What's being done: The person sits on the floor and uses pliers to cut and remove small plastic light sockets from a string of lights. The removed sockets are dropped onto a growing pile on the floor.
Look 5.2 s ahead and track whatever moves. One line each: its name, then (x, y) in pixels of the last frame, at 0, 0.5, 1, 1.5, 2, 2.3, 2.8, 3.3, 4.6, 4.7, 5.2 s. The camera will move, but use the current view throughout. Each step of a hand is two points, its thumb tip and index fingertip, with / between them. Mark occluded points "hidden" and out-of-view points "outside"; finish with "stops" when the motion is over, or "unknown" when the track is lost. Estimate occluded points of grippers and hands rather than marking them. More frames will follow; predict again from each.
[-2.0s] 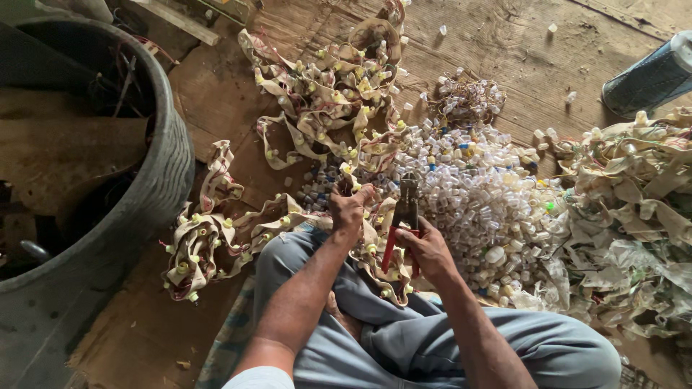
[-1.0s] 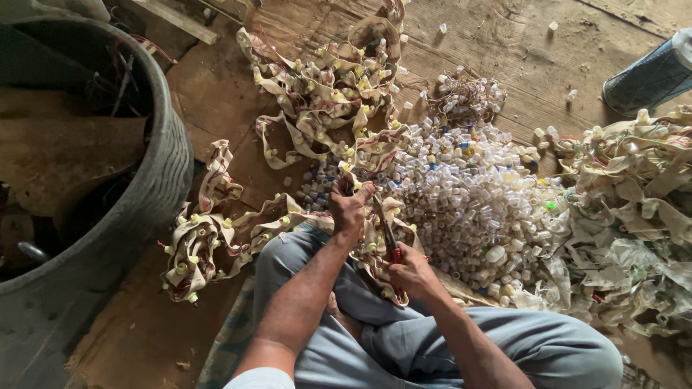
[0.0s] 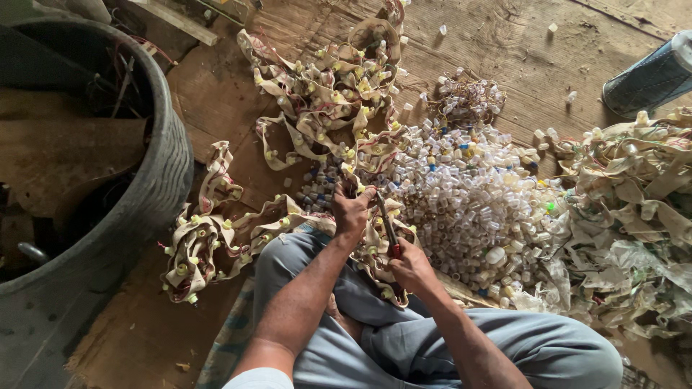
red-handled pliers: (390, 236) (390, 234) (393, 235) (393, 235) (395, 231) (410, 226) (430, 207) (439, 200) (410, 217) (406, 221) (400, 235)
beige string of lights with yellow sockets: (361, 194) (362, 193) (364, 194) (370, 192) (368, 194) (366, 196) (391, 206) (406, 212) (373, 195) stops
left hand: (373, 188)/(360, 185) (372, 188)/(362, 182) (374, 188)/(362, 189) (380, 196)/(368, 190) (378, 194)/(367, 186) (375, 193)/(368, 186) (388, 227)/(390, 217) (397, 211)/(389, 211) (377, 201)/(364, 184) (372, 197)/(359, 178) (375, 197)/(363, 178)
right hand: (393, 261)/(392, 255) (396, 259)/(396, 251) (390, 251)/(402, 246) (386, 248)/(393, 242) (385, 239)/(386, 249) (402, 235)/(404, 247) (418, 220)/(417, 214) (420, 213)/(426, 206) (410, 234)/(412, 213) (408, 241)/(407, 223) (401, 255)/(404, 230)

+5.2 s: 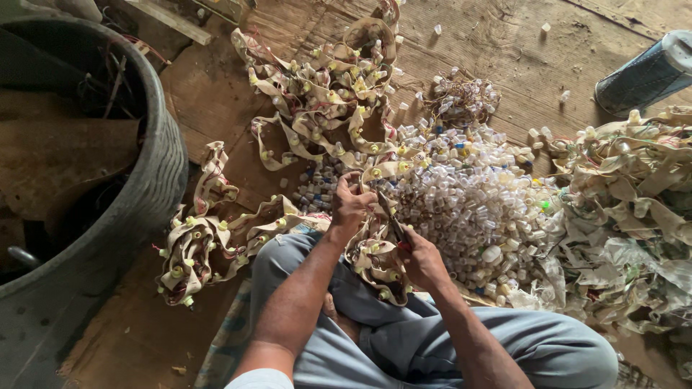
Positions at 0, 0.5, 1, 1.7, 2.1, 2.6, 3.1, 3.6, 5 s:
red-handled pliers: (397, 231) (396, 233) (406, 224) (427, 206) (422, 199) (426, 193) (429, 194) (433, 196) (439, 211)
beige string of lights with yellow sockets: (369, 192) (369, 192) (368, 191) (395, 203) (399, 200) (392, 197) (395, 200) (399, 202) (379, 191)
left hand: (372, 194)/(360, 174) (372, 195)/(360, 175) (365, 191)/(366, 176) (388, 198)/(394, 194) (397, 208)/(397, 193) (393, 212)/(388, 186) (399, 216)/(393, 182) (399, 217)/(397, 188) (374, 190)/(369, 174)
right hand: (399, 252)/(402, 227) (398, 254)/(398, 225) (400, 233)/(402, 244) (407, 214)/(413, 211) (407, 220)/(415, 198) (405, 215)/(414, 201) (407, 213)/(419, 201) (410, 216)/(422, 201) (434, 233)/(433, 230)

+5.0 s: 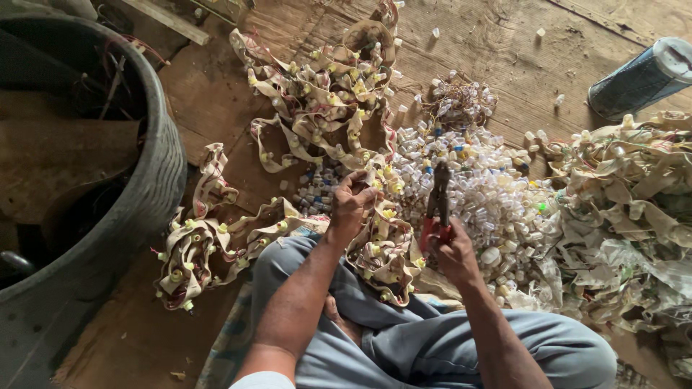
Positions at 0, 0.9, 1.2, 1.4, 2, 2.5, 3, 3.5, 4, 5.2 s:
red-handled pliers: (438, 210) (414, 214) (416, 217) (416, 219) (409, 218) (421, 212) (432, 197) (428, 197) (418, 201) (413, 214)
beige string of lights with yellow sockets: (378, 189) (381, 189) (381, 190) (382, 190) (382, 191) (382, 196) (402, 216) (399, 216) (392, 211) (376, 199)
left hand: (374, 189)/(368, 172) (374, 189)/(377, 178) (372, 195)/(384, 185) (370, 199)/(386, 187) (378, 193)/(383, 170) (367, 188)/(375, 183) (395, 224)/(399, 217) (394, 221)/(397, 214) (398, 218)/(389, 200) (379, 191)/(376, 187)
right hand: (434, 231)/(432, 228) (420, 234)/(423, 223) (424, 235)/(428, 228) (429, 237)/(429, 226) (403, 235)/(405, 247) (417, 232)/(412, 232) (414, 212)/(420, 207) (414, 213)/(418, 210) (405, 217)/(407, 213) (413, 229)/(408, 225)

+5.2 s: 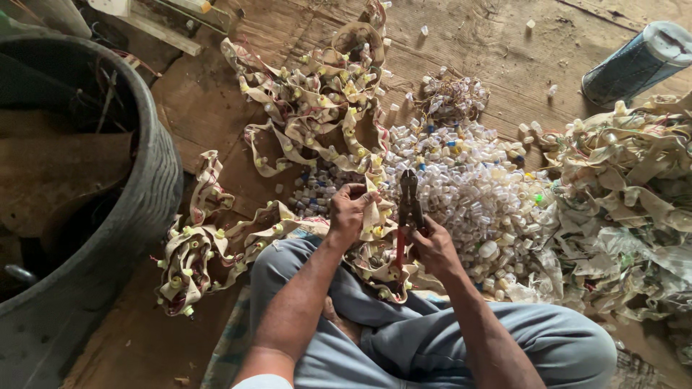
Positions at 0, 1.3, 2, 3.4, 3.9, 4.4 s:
red-handled pliers: (409, 214) (402, 225) (418, 222) (433, 213) (416, 226) (405, 233)
beige string of lights with yellow sockets: (371, 201) (376, 201) (376, 202) (369, 195) (360, 195) (356, 192)
left hand: (374, 192)/(371, 189) (378, 193)/(376, 194) (365, 197)/(370, 198) (375, 198)/(373, 189) (372, 199)/(357, 181) (367, 190)/(350, 174)
right hand: (409, 229)/(405, 225) (398, 234)/(402, 226) (410, 226)/(405, 229) (423, 217)/(426, 217) (419, 227)/(412, 227) (392, 250)/(390, 240)

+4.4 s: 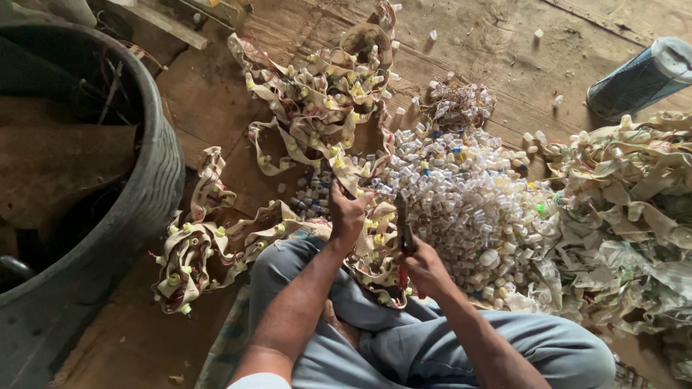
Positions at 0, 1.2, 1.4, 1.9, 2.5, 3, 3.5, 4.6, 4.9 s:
red-handled pliers: (405, 236) (407, 233) (414, 232) (423, 221) (434, 209) (427, 212) (420, 234) (397, 230) (398, 230)
beige string of lights with yellow sockets: (359, 192) (363, 193) (362, 192) (380, 200) (396, 213) (389, 212) (374, 203) stops
left hand: (370, 191)/(354, 174) (377, 197)/(362, 181) (370, 197)/(368, 186) (381, 208)/(382, 201) (403, 223)/(393, 229) (393, 216)/(386, 214) (380, 201)/(379, 205) stops
right hand: (392, 252)/(390, 242) (396, 232)/(391, 248) (407, 236)/(410, 247) (416, 227)/(409, 225) (415, 218)/(417, 217) (409, 222)/(415, 218) (412, 227)/(411, 234) (400, 247)/(396, 231) (396, 244)/(391, 242)

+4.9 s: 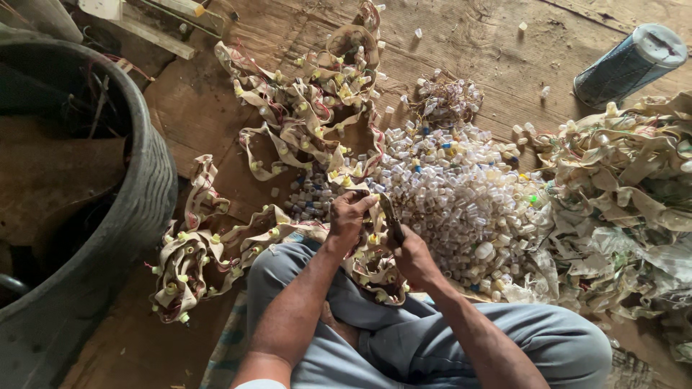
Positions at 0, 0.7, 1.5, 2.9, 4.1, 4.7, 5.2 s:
red-handled pliers: (394, 228) (409, 225) (419, 194) (432, 210) (398, 228) (406, 217) (412, 216)
beige string of lights with yellow sockets: (368, 199) (365, 197) (387, 210) (360, 198) (359, 193) (358, 195) (360, 199)
left hand: (375, 198)/(374, 199) (367, 200)/(366, 193) (388, 237)/(384, 231) (367, 192)/(363, 188) (368, 194)/(364, 192) (361, 192)/(359, 188) (363, 208)/(374, 203)
right hand: (392, 242)/(387, 240) (402, 231)/(402, 236) (402, 201)/(409, 191) (419, 213)/(417, 215) (395, 246)/(394, 230) (395, 231)/(398, 245) (406, 231)/(402, 234)

